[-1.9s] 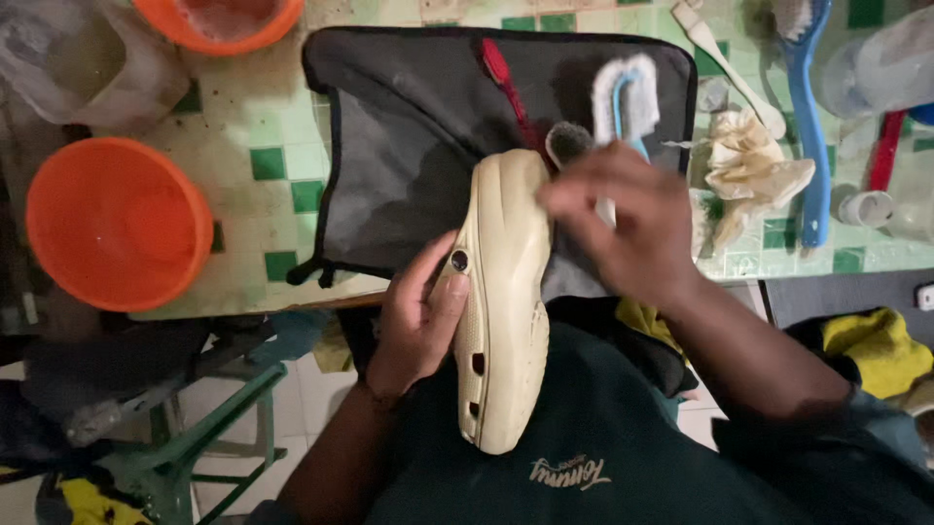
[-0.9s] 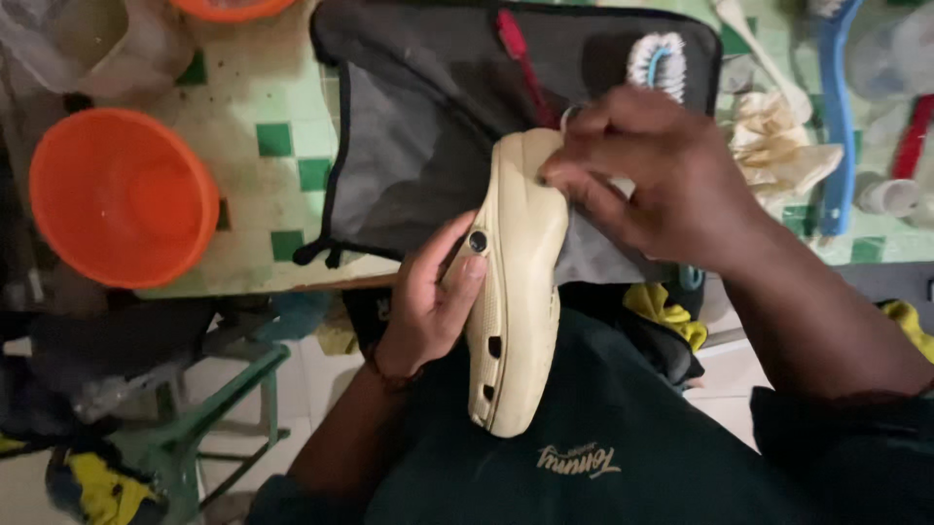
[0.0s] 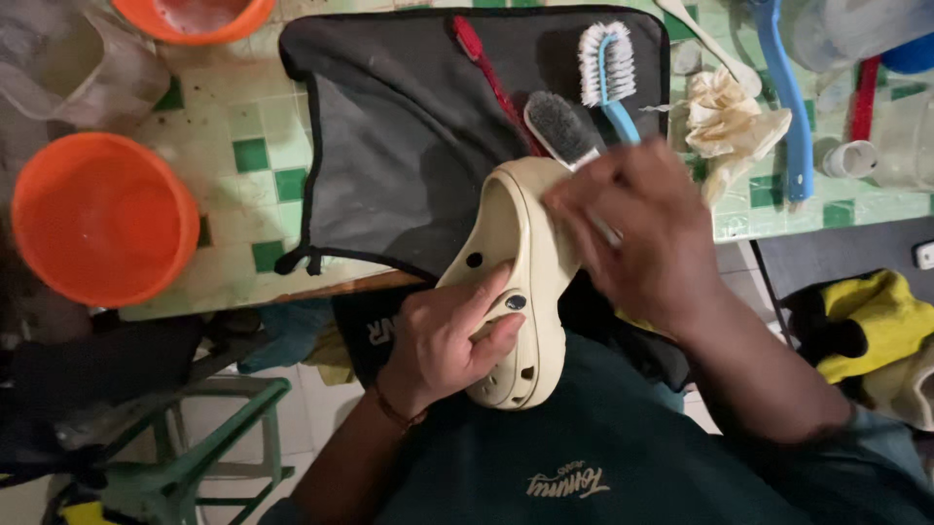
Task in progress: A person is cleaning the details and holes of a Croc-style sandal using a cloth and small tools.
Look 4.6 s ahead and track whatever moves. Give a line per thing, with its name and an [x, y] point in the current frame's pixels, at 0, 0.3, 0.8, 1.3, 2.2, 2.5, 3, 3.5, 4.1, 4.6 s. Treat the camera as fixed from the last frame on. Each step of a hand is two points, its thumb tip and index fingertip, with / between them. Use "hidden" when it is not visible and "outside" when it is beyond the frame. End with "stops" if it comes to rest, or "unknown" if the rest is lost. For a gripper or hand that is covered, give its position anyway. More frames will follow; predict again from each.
small dark scouring scrap: [541, 190] [553, 201] [677, 231] [745, 206] outside outside outside outside hidden hidden
left hand: [517, 324]/[512, 275] [525, 324]/[518, 274] [518, 324]/[507, 276] [501, 327]/[482, 280] [498, 323]/[478, 271] [494, 326]/[474, 274] [499, 327]/[479, 276] [501, 328]/[480, 274] [502, 334]/[482, 279] [532, 344]/[520, 296]
right hand: [557, 216]/[568, 216] [570, 221]/[571, 223] [698, 229]/[684, 237] [769, 220]/[769, 208] outside outside outside outside outside [567, 257]/[576, 246]

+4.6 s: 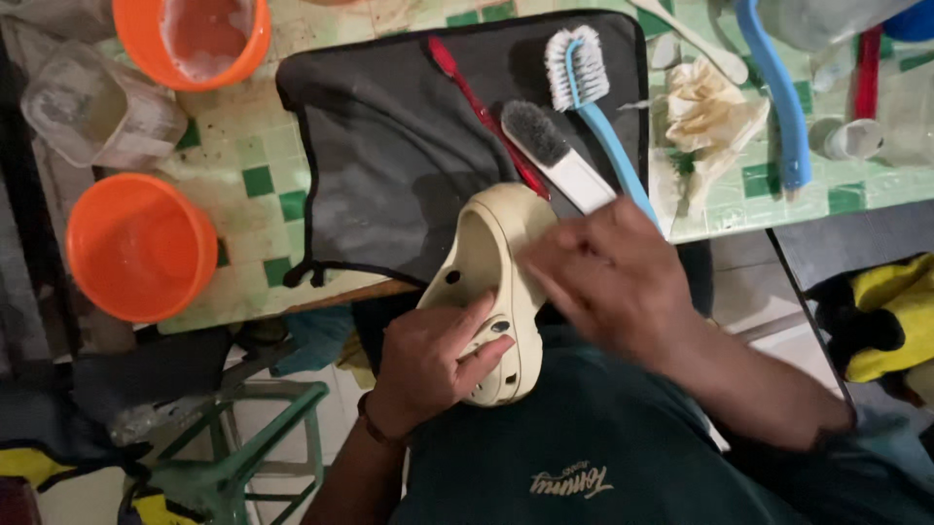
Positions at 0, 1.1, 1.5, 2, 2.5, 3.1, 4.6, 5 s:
small dark scouring scrap: hidden hidden [527, 279] [534, 231] [542, 244] [513, 298] hidden hidden
left hand: [512, 348]/[498, 302] [510, 346]/[497, 306] [510, 347]/[499, 308] [511, 349]/[497, 306] [499, 356]/[490, 311] [496, 353]/[486, 309] stops
right hand: [530, 262]/[535, 252] [515, 284]/[501, 270] [533, 279]/[532, 262] [538, 238]/[538, 228] [546, 257]/[542, 252] [528, 313]/[515, 307] [476, 227]/[476, 230] [491, 257]/[487, 255]

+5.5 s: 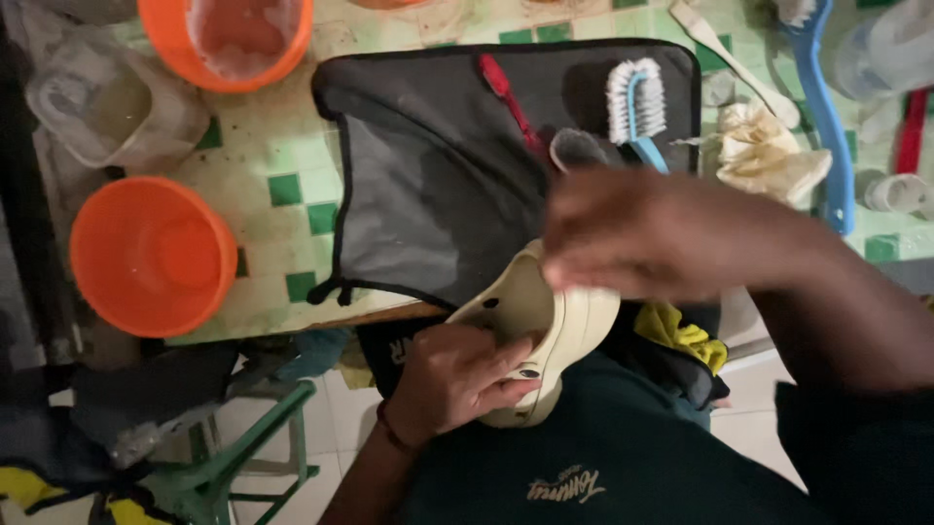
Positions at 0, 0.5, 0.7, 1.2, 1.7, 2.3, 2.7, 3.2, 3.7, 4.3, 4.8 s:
cream Croc-style sandal: [540, 324] [543, 324] [535, 319] [538, 322] [540, 327] [539, 326] [535, 325] [525, 338] [533, 338] [539, 322] [528, 340]
crumpled stained white cloth: [766, 155] [766, 155] [766, 155] [766, 155] [766, 155] [766, 155] [766, 155] [594, 275] [548, 245] [554, 383] [580, 270]
right hand: [560, 298]/[558, 291] [574, 272]/[569, 267] [581, 300]/[575, 292] [589, 339]/[582, 318] [619, 333]/[575, 329] [617, 255]/[613, 254] [740, 225]/[751, 179] [640, 290]/[616, 267] [574, 266]/[542, 248] [572, 399]/[564, 385] [570, 303]/[552, 270]

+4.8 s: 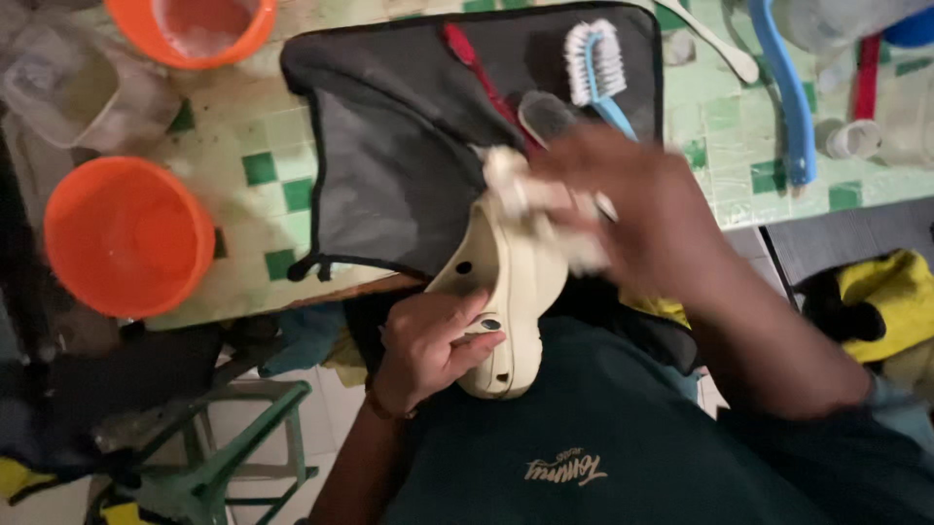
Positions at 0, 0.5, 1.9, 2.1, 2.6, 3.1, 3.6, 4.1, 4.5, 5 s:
crumpled stained white cloth: [537, 204] [715, 88] [718, 77] stops
small dark scouring scrap: hidden hidden [561, 299] [574, 313] [565, 303] [566, 302] [552, 242] [549, 255] [546, 266] [541, 280]
left hand: [502, 342]/[492, 304] [495, 351]/[489, 309] [528, 345]/[502, 338] [532, 346]/[495, 349] [532, 350]/[501, 345] [528, 351]/[507, 340] [531, 347]/[506, 343] [530, 348]/[510, 337] [531, 352]/[510, 343] [535, 356]/[503, 349]
right hand: [530, 238]/[511, 207] [714, 129]/[732, 79] [588, 319]/[572, 299] [589, 327]/[584, 308] [584, 315]/[573, 300] [579, 318]/[571, 302] [567, 267]/[555, 254] [547, 268]/[531, 258] [523, 263]/[498, 253] [559, 297]/[533, 287]

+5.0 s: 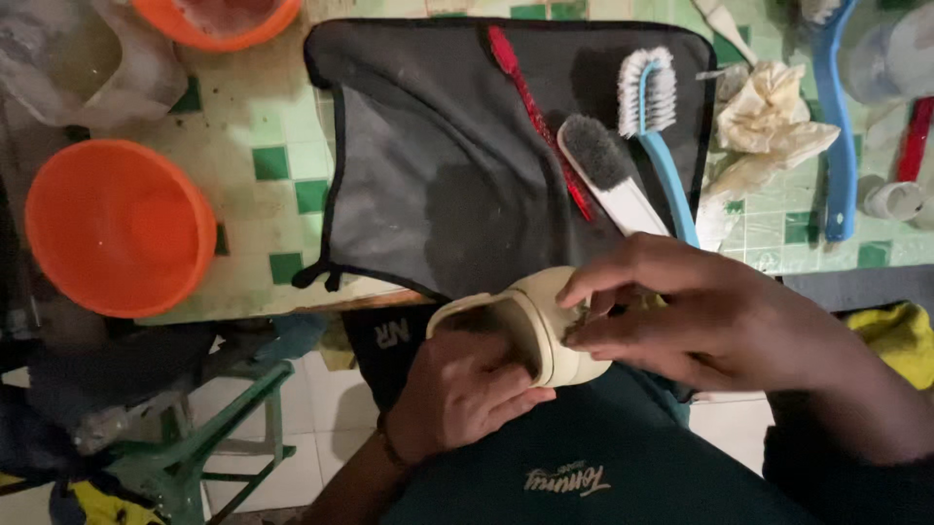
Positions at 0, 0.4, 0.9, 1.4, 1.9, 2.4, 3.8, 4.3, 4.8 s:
cream Croc-style sandal: [525, 328] [526, 322] [519, 326] [528, 321] [528, 322] [508, 319] [523, 330] stops
small dark scouring scrap: [574, 327] [573, 328] [577, 352] [597, 336] hidden hidden [553, 288] [581, 300] [558, 302]
right hand: [600, 359]/[574, 348] [594, 353]/[581, 327] [606, 350]/[597, 335] [616, 346]/[603, 333] [575, 323]/[566, 319] [561, 387]/[551, 376] [581, 317]/[566, 312] [619, 326]/[587, 309] [588, 322]/[565, 316]

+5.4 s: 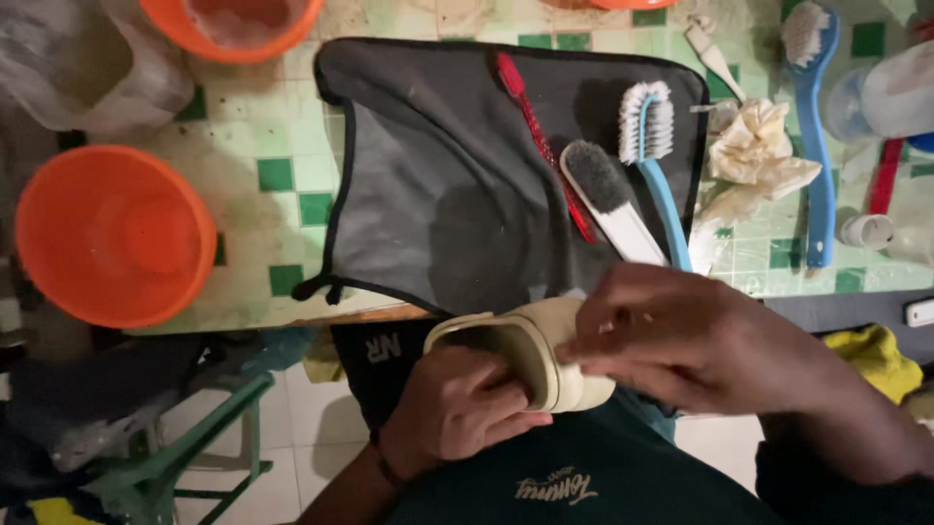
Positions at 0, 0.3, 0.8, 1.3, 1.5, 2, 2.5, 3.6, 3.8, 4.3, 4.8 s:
cream Croc-style sandal: [522, 356] [530, 360] [529, 362] [527, 355] [524, 359] [526, 362] [528, 358] [564, 275] [542, 274] [510, 262] [517, 257]
small dark scouring scrap: [560, 354] hidden hidden hidden hidden hidden hidden [680, 347] [665, 340] hidden hidden
left hand: [554, 426]/[515, 409] [555, 427]/[522, 409] [552, 427]/[515, 414] [552, 424]/[519, 406] [552, 424]/[512, 410] [553, 429]/[518, 410] [550, 430]/[514, 417] [608, 341]/[605, 276] [600, 345]/[597, 298] [578, 359]/[568, 326] [574, 368]/[567, 338]
right hand: [592, 369]/[564, 364] [565, 358]/[562, 360] [553, 336]/[560, 347] [559, 354]/[554, 362] [559, 373]/[551, 370] [548, 373]/[538, 374] [567, 341]/[557, 346] [688, 363]/[682, 350] [672, 351]/[664, 345] [645, 351]/[631, 338] [639, 356]/[628, 338]

